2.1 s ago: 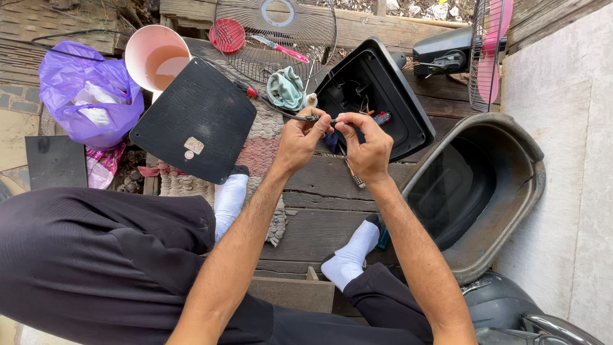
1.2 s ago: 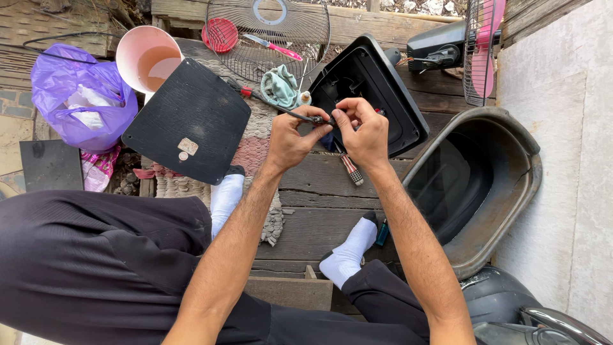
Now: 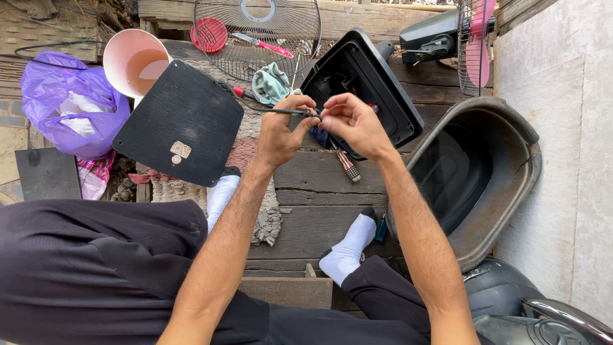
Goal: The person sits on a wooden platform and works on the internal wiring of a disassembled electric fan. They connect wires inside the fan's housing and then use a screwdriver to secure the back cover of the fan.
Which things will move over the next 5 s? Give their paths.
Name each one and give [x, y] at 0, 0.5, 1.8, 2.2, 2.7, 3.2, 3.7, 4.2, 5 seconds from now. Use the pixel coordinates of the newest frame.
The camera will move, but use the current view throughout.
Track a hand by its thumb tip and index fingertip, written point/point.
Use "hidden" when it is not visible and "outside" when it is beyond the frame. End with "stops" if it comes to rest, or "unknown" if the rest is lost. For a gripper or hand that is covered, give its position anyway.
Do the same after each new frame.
black power cord: [292, 112] [290, 106] [288, 109] [290, 108] [297, 124] [297, 137] [283, 110] [282, 104] [291, 127]
left hand: [319, 120]/[313, 105] [316, 119]/[306, 105] [317, 120]/[318, 116] [323, 120]/[319, 110] [318, 125]/[320, 120] [320, 129]/[324, 126] [314, 109]/[310, 106] [314, 106]/[307, 104] [317, 123]/[316, 122]
right hand: [324, 119]/[325, 105] [326, 119]/[326, 114] [324, 123]/[326, 118] [331, 110]/[331, 106] [331, 115]/[339, 99] [333, 115]/[343, 100] [347, 111]/[341, 111] [324, 116]/[318, 119] [338, 113]/[328, 122]

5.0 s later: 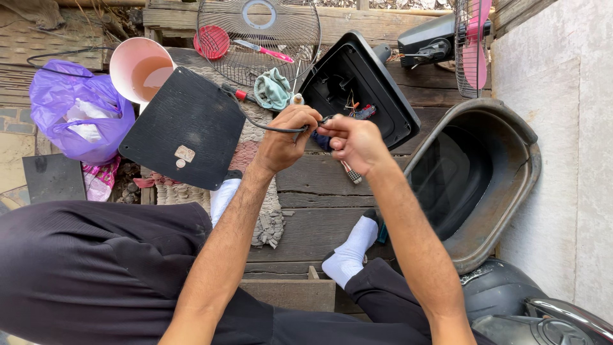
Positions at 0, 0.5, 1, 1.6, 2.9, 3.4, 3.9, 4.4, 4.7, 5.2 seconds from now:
black power cord: [290, 130] [292, 126] [291, 118] [293, 115] [302, 77] [308, 49] [296, 40] [294, 38] [293, 36] [295, 33]
left hand: [315, 126]/[314, 124] [320, 126]/[320, 120] [324, 125]/[319, 109] [322, 137]/[318, 105] [317, 101]/[317, 90] [317, 85]/[317, 72] [311, 79]/[309, 66] [312, 71]/[310, 59] [311, 70]/[309, 58] [313, 70]/[314, 52]
right hand: [336, 116]/[327, 125] [357, 103]/[352, 94] [329, 128]/[328, 117] [336, 127]/[337, 118] [330, 116]/[326, 107] [323, 95]/[327, 87] [316, 89]/[325, 80] [317, 78]/[322, 75] stops

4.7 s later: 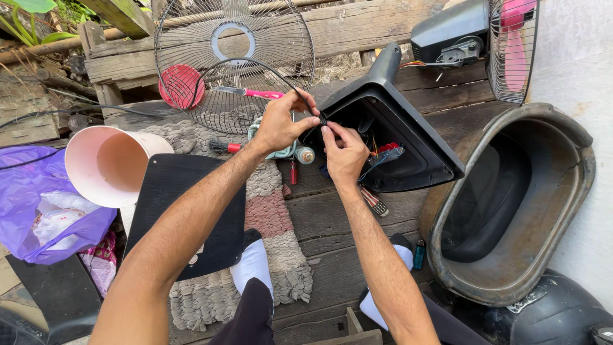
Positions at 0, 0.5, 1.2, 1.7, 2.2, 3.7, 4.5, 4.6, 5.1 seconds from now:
black power cord: [286, 81] [286, 73] [291, 66] [290, 66] [304, 75] [308, 84] [308, 80] stops
left hand: [317, 120]/[312, 106] [319, 118]/[316, 94] [324, 121]/[327, 92] [321, 119]/[325, 95] [326, 123]/[329, 95] [345, 179]/[334, 171] [340, 163]/[345, 145] [340, 163]/[344, 145] [348, 165]/[347, 161]
right hand: [325, 127]/[328, 122] [326, 124]/[330, 118] [328, 123]/[333, 118] [327, 120]/[336, 130] [363, 174]/[368, 174] [379, 168]/[391, 155] [381, 162]/[385, 151] [373, 165]/[384, 154] [375, 166]/[382, 148]

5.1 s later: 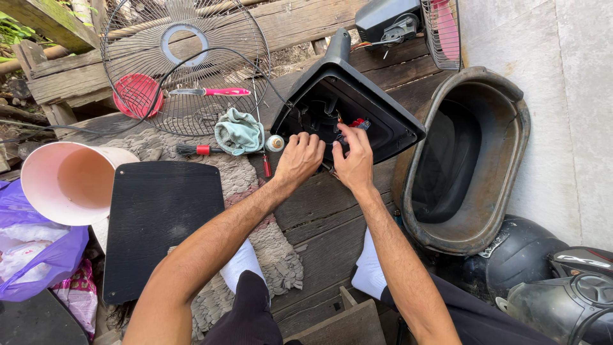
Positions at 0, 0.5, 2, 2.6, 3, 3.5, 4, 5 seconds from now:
black power cord: [257, 68] [254, 65] [225, 57] stops
black cover plate with sticker: [167, 222] [167, 222] [156, 226] [154, 266] [145, 284] [286, 206] [358, 149] [331, 147]
small clear oil bottle: [275, 144] [275, 144] [275, 144] [275, 144] [275, 144] [275, 144] [275, 144] [261, 150]
left hand: [312, 150]/[311, 146] [308, 161]/[309, 154] [117, 249]/[86, 241] [122, 292]/[104, 269] [116, 328]/[108, 294] [246, 242]/[202, 190] [302, 160]/[279, 123] [261, 147]/[259, 138]
right hand: [337, 144]/[340, 126] [343, 139]/[344, 128] [211, 227]/[203, 212] [186, 251]/[124, 247] [182, 263]/[173, 243] [359, 210]/[361, 187] [405, 160]/[412, 143] [366, 151]/[368, 143]

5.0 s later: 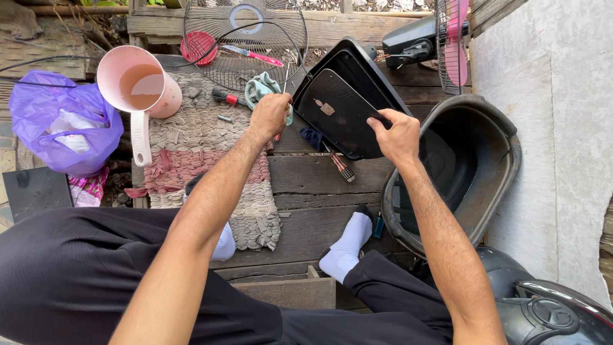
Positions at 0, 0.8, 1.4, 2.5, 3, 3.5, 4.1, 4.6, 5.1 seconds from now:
black cover plate with sticker: [343, 115] [335, 112] [341, 109] [344, 104] [346, 106] stops
small clear oil bottle: [287, 113] hidden hidden [258, 158] stops
left hand: [287, 111]/[289, 103] [271, 116]/[272, 107] [269, 119]/[270, 106] [288, 138]/[277, 119] [348, 59]/[355, 36] [349, 59]/[356, 41] [343, 58]/[350, 24] [341, 64]/[344, 42] [319, 93]/[329, 44]
right hand: [369, 120]/[372, 115] [360, 117]/[367, 109] [367, 113]/[376, 97] [375, 104]/[380, 92] [384, 99]/[383, 92] [401, 125]/[407, 109] [402, 121]/[407, 111] [404, 121]/[409, 110] [391, 136]/[407, 107]

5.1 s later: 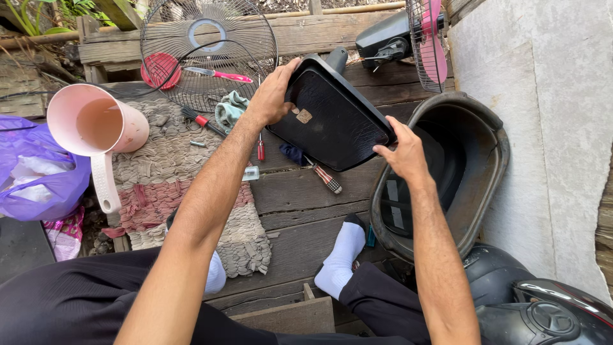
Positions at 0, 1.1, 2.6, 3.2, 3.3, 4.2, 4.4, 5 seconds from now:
screwdriver with striped handle: [325, 177] [325, 177] [325, 177] [325, 177] [325, 177] [325, 177] [320, 166] [308, 166]
left hand: [294, 109]/[298, 57] [333, 185]/[346, 164] [182, 136]/[173, 133] [178, 128]/[173, 128] [179, 130]/[175, 130] [257, 149]/[252, 144] [263, 146]/[261, 144] [285, 133]/[287, 130]
right hand: [375, 149]/[388, 117] [376, 149]/[400, 124] [228, 143]/[227, 138] [252, 151]/[251, 149] [266, 148]/[263, 147] [326, 172]/[320, 155] [324, 177]/[324, 161] [304, 175]/[311, 146]

